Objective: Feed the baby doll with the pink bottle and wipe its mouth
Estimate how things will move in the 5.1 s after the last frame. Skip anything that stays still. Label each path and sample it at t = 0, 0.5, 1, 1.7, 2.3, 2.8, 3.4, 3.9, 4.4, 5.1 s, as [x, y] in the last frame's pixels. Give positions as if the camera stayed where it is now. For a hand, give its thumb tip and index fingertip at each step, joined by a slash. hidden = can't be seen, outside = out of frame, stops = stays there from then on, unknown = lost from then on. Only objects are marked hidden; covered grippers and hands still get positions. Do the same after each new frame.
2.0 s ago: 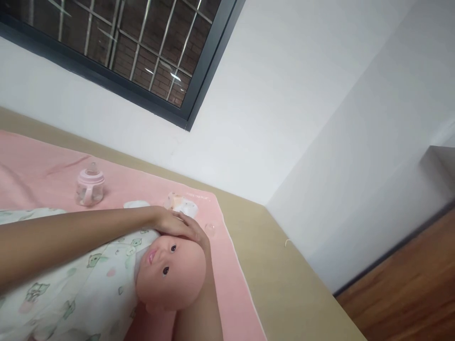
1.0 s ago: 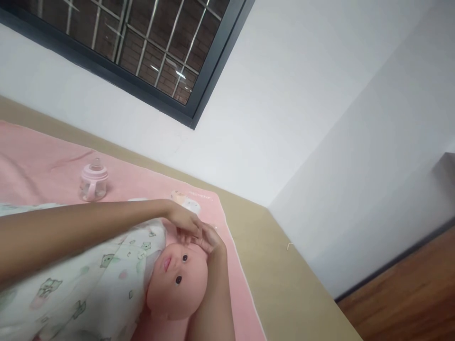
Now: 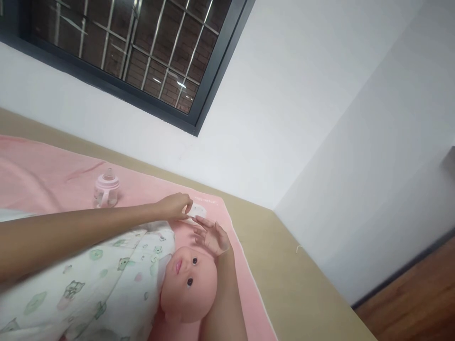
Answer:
white folded wipe: [196, 211] [185, 216] [166, 248] [162, 263] [167, 255] [172, 251] [175, 262] [171, 256] [164, 259] [169, 252]
left hand: [190, 218]/[186, 214] [191, 209]/[190, 210] [180, 245]/[179, 244] [169, 265]/[171, 268] [171, 251]/[174, 258] [177, 248]/[179, 258] [180, 257]/[185, 266] [179, 253]/[181, 260] [167, 259]/[174, 267] [174, 251]/[178, 257]
right hand: [213, 220]/[197, 219] [210, 219]/[198, 215] [205, 221]/[194, 218] [202, 223]/[192, 219] stops

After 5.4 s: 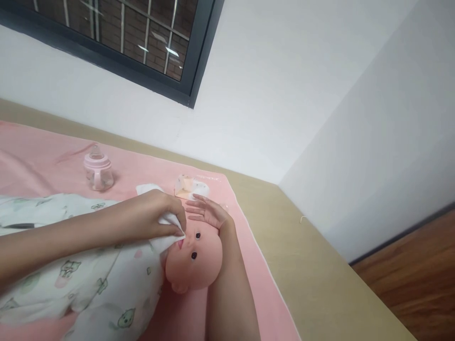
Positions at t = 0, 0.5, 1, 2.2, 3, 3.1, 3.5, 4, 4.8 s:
white folded wipe: [169, 233] [173, 238] [161, 235] [169, 229] [176, 235] [176, 234] [159, 217] [159, 213] [201, 177]
left hand: [178, 230]/[182, 237] [179, 232]/[185, 239] [172, 236]/[176, 241] [178, 228]/[182, 233] [181, 231]/[187, 237] [181, 229]/[186, 234] [170, 210]/[175, 203] [160, 191]/[162, 190] [88, 129]/[97, 138]
right hand: [201, 200]/[193, 198] [201, 200]/[192, 196] [200, 200]/[193, 198] [200, 200]/[192, 198] [201, 200]/[192, 198] [201, 201]/[192, 199] [210, 197]/[197, 202] [174, 211]/[171, 218] [196, 193]/[197, 181]

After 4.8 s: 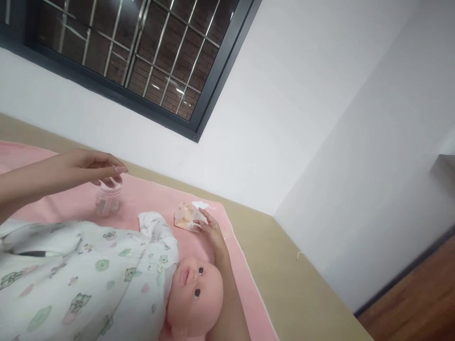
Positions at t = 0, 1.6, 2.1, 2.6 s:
white folded wipe: [201, 206] [196, 220] stops
left hand: [127, 169]/[126, 173] [99, 192]/[106, 171] unknown
right hand: [198, 223]/[199, 210] [223, 231]/[221, 232] [220, 232]/[221, 230] [215, 238]/[222, 228]

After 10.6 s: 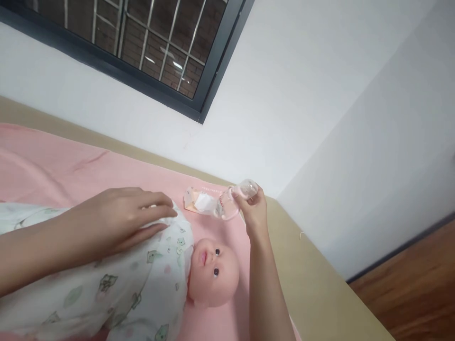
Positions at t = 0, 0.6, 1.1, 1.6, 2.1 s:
pink baby bottle: [227, 204] [167, 210] [124, 168] [115, 186] hidden
clear bottle cap: [247, 189] [206, 199] [249, 200] [230, 220] [229, 220]
left hand: [164, 220]/[178, 214] [172, 219]/[178, 176] [125, 177]/[131, 158] [109, 191]/[115, 175] unknown
right hand: [235, 194]/[246, 183] [179, 215]/[210, 178] [240, 199]/[251, 196] [226, 220]/[235, 211] [224, 220]/[235, 212]

